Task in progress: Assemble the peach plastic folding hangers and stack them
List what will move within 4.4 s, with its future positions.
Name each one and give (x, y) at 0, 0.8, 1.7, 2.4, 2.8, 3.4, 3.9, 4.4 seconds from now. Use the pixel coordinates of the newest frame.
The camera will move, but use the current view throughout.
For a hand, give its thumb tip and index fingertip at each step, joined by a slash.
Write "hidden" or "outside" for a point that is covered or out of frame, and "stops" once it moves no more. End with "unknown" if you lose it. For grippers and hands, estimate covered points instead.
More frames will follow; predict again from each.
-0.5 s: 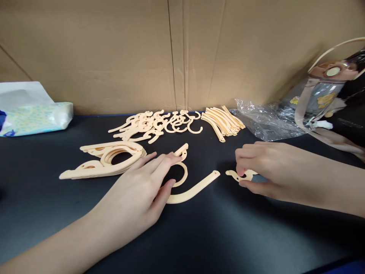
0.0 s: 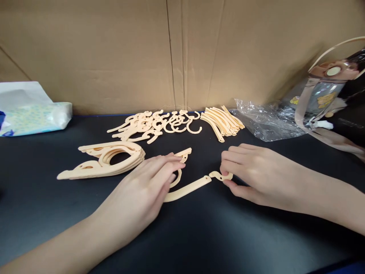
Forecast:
peach folding hanger: (173, 189) (164, 170) (167, 169) (168, 170) (167, 171) stops
peach notched hanger end piece: (227, 176) (228, 175) (230, 187) (230, 190) (229, 189) (227, 185) (227, 185) (227, 188)
left hand: (164, 175)/(182, 168) (201, 187)/(201, 193) (207, 190)/(213, 183) (205, 193)/(221, 185) (208, 194)/(220, 181) (207, 191)/(216, 177) (207, 191)/(216, 176) (204, 191)/(215, 185)
right hand: (227, 176)/(235, 182) (226, 181)/(229, 184) (234, 191)/(236, 198) (235, 197)/(237, 202) (231, 194)/(234, 201) (230, 189)/(234, 197) (231, 189)/(234, 196) (229, 193)/(233, 199)

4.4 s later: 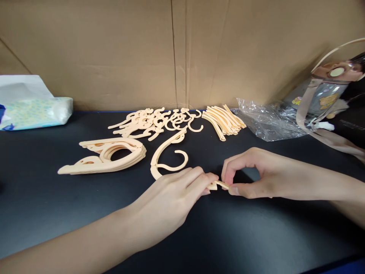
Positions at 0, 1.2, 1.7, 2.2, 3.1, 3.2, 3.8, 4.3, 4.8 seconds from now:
peach folding hanger: (165, 167) (166, 170) (193, 190) (190, 192) (209, 190) (209, 192) (211, 189) (210, 182) (207, 185)
peach notched hanger end piece: (227, 186) (236, 189) (229, 187) (222, 186) (215, 181) (216, 183) (202, 173) (201, 168) hidden
left hand: (205, 189)/(216, 183) (207, 190)/(215, 180) (196, 171)/(193, 137) (187, 167)/(191, 140) (183, 178)/(205, 164) (184, 180)/(205, 159) (201, 205)/(210, 162) (198, 194)/(211, 158) (199, 197)/(217, 171)

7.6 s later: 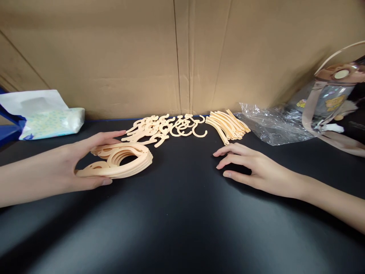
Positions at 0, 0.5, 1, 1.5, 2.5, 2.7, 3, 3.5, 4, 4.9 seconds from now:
left hand: (112, 173)/(123, 135) (113, 173)/(121, 135) (117, 172)/(121, 135) (115, 172)/(119, 136) (113, 171)/(117, 134) (115, 169)/(117, 133) (115, 171)/(119, 135) (112, 174)/(118, 132) (195, 216)/(207, 196) (189, 204)/(203, 186)
right hand: (226, 174)/(219, 172) (227, 175)/(219, 172) (227, 174)/(219, 172) (227, 175)/(219, 172) (227, 175)/(219, 173) (228, 174)/(220, 173) (228, 175)/(220, 172) (227, 176)/(220, 171) (200, 142)/(198, 152) (194, 149)/(197, 151)

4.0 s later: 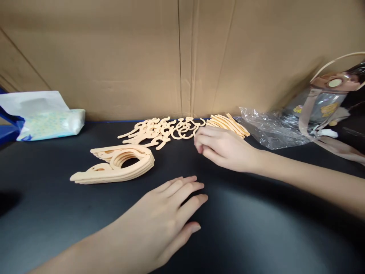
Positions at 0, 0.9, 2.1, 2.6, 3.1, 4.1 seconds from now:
peach notched hanger end piece: hidden (179, 151) (200, 191) (223, 205) (197, 212) (189, 197)
peach notched hanger end piece: hidden hidden (178, 155) (192, 163) (181, 166) (187, 173)
left hand: (198, 220)/(210, 200) (191, 208)/(205, 189) (186, 200)/(199, 192) (209, 250)/(224, 206) (214, 267)/(207, 197) (180, 188)/(195, 186)
right hand: (203, 146)/(200, 155) (196, 152)/(199, 155) (181, 164)/(179, 165) (203, 147)/(203, 148) (184, 137)/(188, 139) (211, 198)/(212, 200)

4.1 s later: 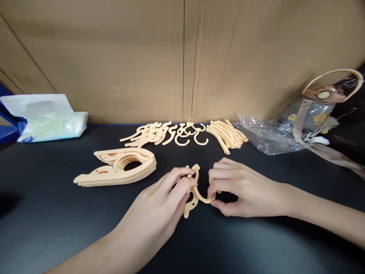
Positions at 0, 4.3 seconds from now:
peach notched hanger end piece: (189, 177) (183, 196)
right hand: (212, 200)/(214, 203) (240, 155)/(233, 146)

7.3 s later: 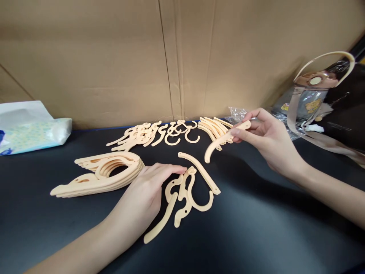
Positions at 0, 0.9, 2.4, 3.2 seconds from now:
peach notched hanger end piece: (171, 204) (197, 215) (195, 213) (195, 213)
peach hanger hook: (194, 199) (194, 199) (212, 199) (203, 168)
peach curved hanger arm: (225, 138) (208, 156) (168, 194) hidden
left hand: (160, 180)/(185, 173) (182, 188)/(193, 181) (185, 190)/(189, 193) (175, 185)/(185, 177)
right hand: (231, 132)/(244, 125) (217, 162)/(214, 156) (214, 197)/(213, 199) (218, 172)/(220, 177)

